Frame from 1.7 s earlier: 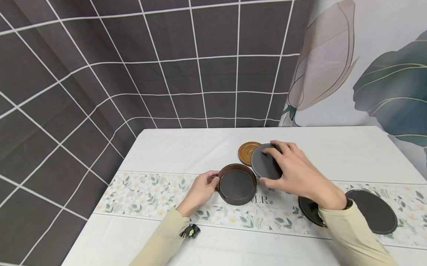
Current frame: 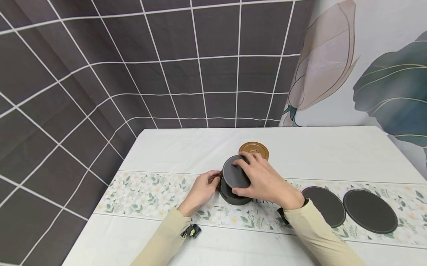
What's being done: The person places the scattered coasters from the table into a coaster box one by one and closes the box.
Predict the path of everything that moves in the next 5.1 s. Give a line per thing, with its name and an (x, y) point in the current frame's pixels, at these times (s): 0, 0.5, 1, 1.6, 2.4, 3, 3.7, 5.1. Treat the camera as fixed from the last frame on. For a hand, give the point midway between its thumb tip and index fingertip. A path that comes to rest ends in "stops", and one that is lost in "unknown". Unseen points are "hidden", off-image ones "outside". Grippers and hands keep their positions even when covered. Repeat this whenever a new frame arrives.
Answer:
round black coaster: (238, 172) (238, 175) (238, 178) (237, 180) (236, 182) stops
right hand: (235, 177) (235, 180) (235, 183) (233, 185) (234, 186) (233, 186) (234, 184) (280, 189)

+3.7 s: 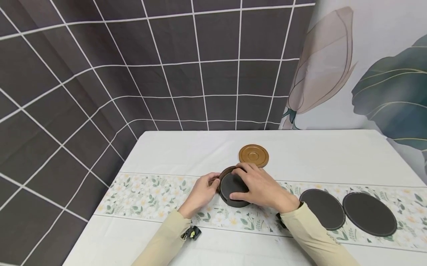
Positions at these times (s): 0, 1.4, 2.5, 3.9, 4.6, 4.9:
right hand: (234, 185) (280, 190) (308, 202) (312, 208) (311, 204) (311, 203)

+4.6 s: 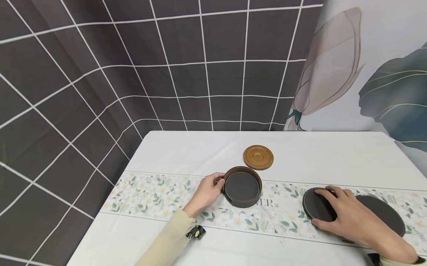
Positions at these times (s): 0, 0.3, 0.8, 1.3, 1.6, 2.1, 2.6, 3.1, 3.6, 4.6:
round black coaster: (326, 208) (324, 205) (319, 196) (315, 191) (309, 190) (300, 185) (291, 182) (284, 182) (274, 180) (248, 180)
right hand: (317, 206) (316, 205) (312, 197) (308, 192) (303, 190) (295, 186) (287, 184) (281, 184) (271, 183) (245, 185)

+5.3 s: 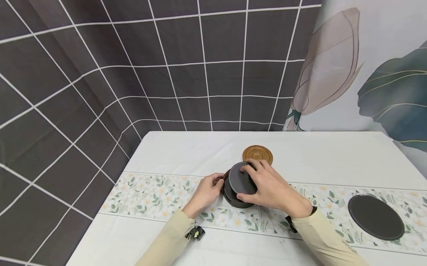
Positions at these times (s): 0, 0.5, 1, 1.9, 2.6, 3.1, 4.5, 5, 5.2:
round black coaster: (245, 180) (243, 180) (242, 184) stops
right hand: (241, 183) (240, 185) (238, 188) (238, 191) (238, 191) (242, 183) (288, 182) (310, 186) (318, 189)

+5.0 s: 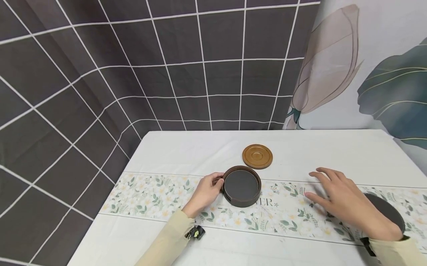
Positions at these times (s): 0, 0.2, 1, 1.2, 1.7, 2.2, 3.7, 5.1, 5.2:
round black coaster: (380, 214) (380, 214) (380, 214) (380, 214) (373, 214) hidden (351, 192) (323, 176) (320, 174)
right hand: (310, 185) (318, 187) (352, 195) (355, 196) (364, 207) unknown

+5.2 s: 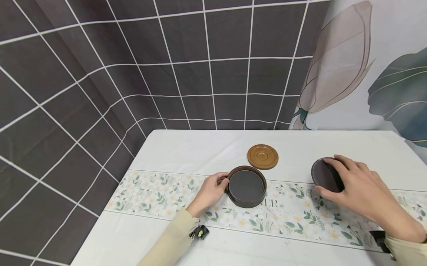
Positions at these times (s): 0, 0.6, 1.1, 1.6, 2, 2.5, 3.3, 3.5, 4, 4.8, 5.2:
round black coaster: (330, 177) (311, 168) (295, 163) (278, 162) (267, 164) (254, 171) (245, 181) (244, 183) stops
right hand: (324, 175) (306, 167) (289, 162) (274, 162) (263, 163) (250, 170) (242, 181) (239, 184) stops

